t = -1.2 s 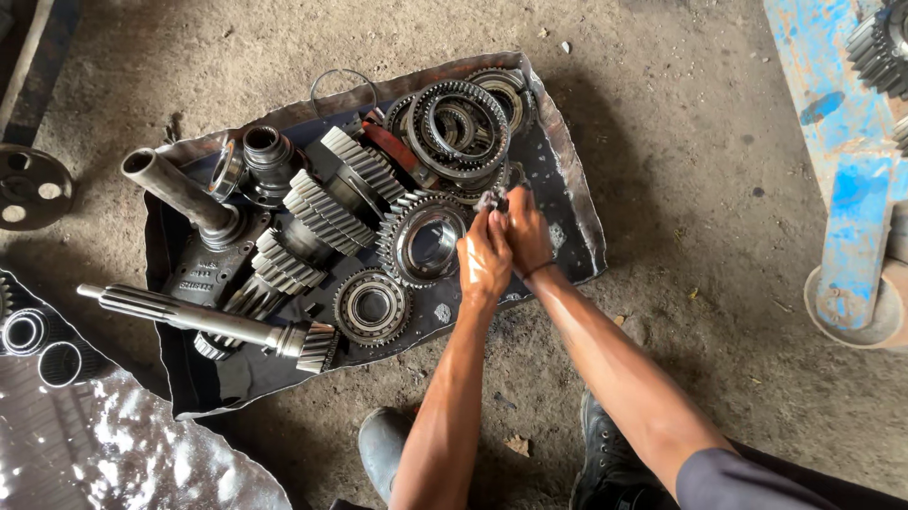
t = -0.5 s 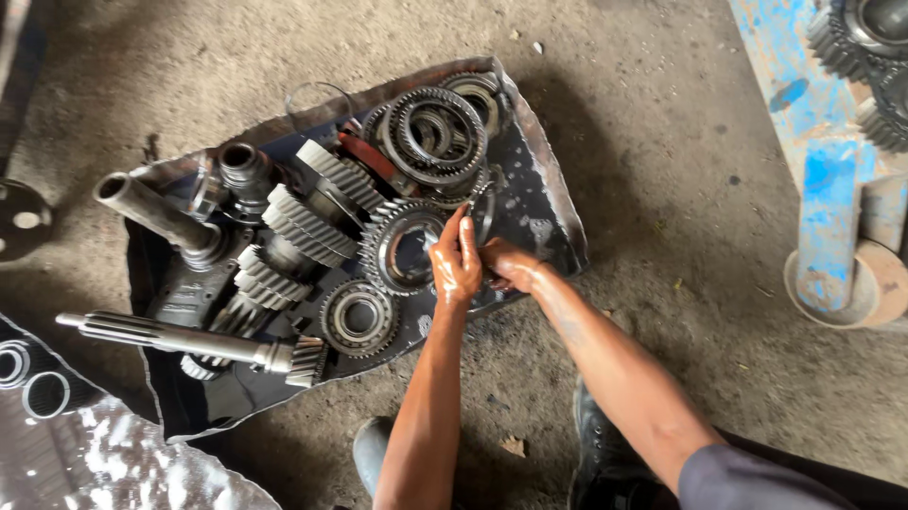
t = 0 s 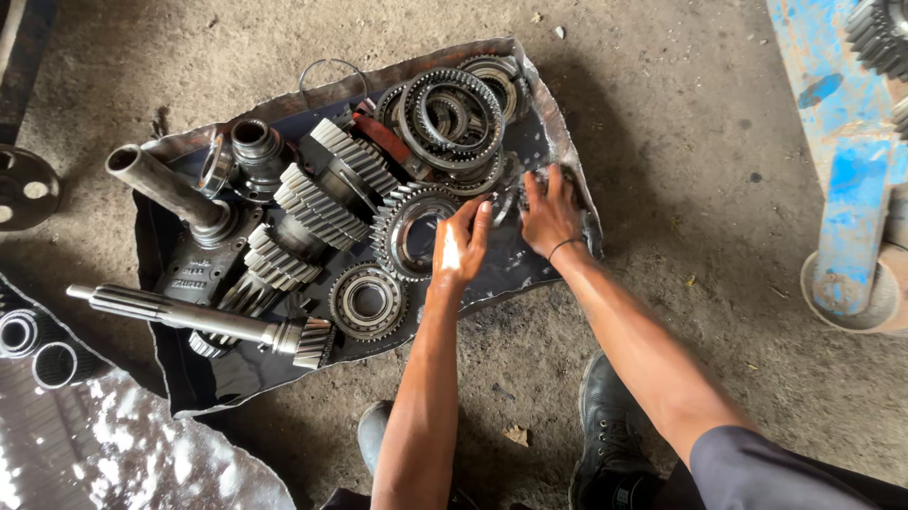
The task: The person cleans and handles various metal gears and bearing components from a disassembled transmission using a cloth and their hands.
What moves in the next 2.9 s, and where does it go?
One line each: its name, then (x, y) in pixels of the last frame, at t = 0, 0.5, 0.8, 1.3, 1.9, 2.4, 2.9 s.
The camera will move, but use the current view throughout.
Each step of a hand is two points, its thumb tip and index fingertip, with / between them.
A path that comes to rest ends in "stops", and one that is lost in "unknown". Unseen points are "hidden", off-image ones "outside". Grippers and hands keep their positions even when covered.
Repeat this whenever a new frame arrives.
dark wet cleaning rag: (545, 184) (529, 217) (530, 231) (494, 224) (487, 192) (502, 187) (519, 234)
thin dark metal ring: (495, 211) (496, 220) (493, 224) (477, 220) (478, 240) (490, 217) (475, 238)
left hand: (488, 204)/(485, 194) (506, 212)/(496, 234) (500, 203)/(486, 205) (445, 177)/(431, 151) (465, 199)/(484, 187) (481, 212)/(492, 205) (448, 201)/(471, 204)
right hand: (532, 211)/(528, 178) (528, 220)/(524, 199) (526, 216)/(513, 204) (484, 218)/(470, 205) (489, 181)/(486, 180) (504, 184)/(510, 182) (518, 216)/(521, 204)

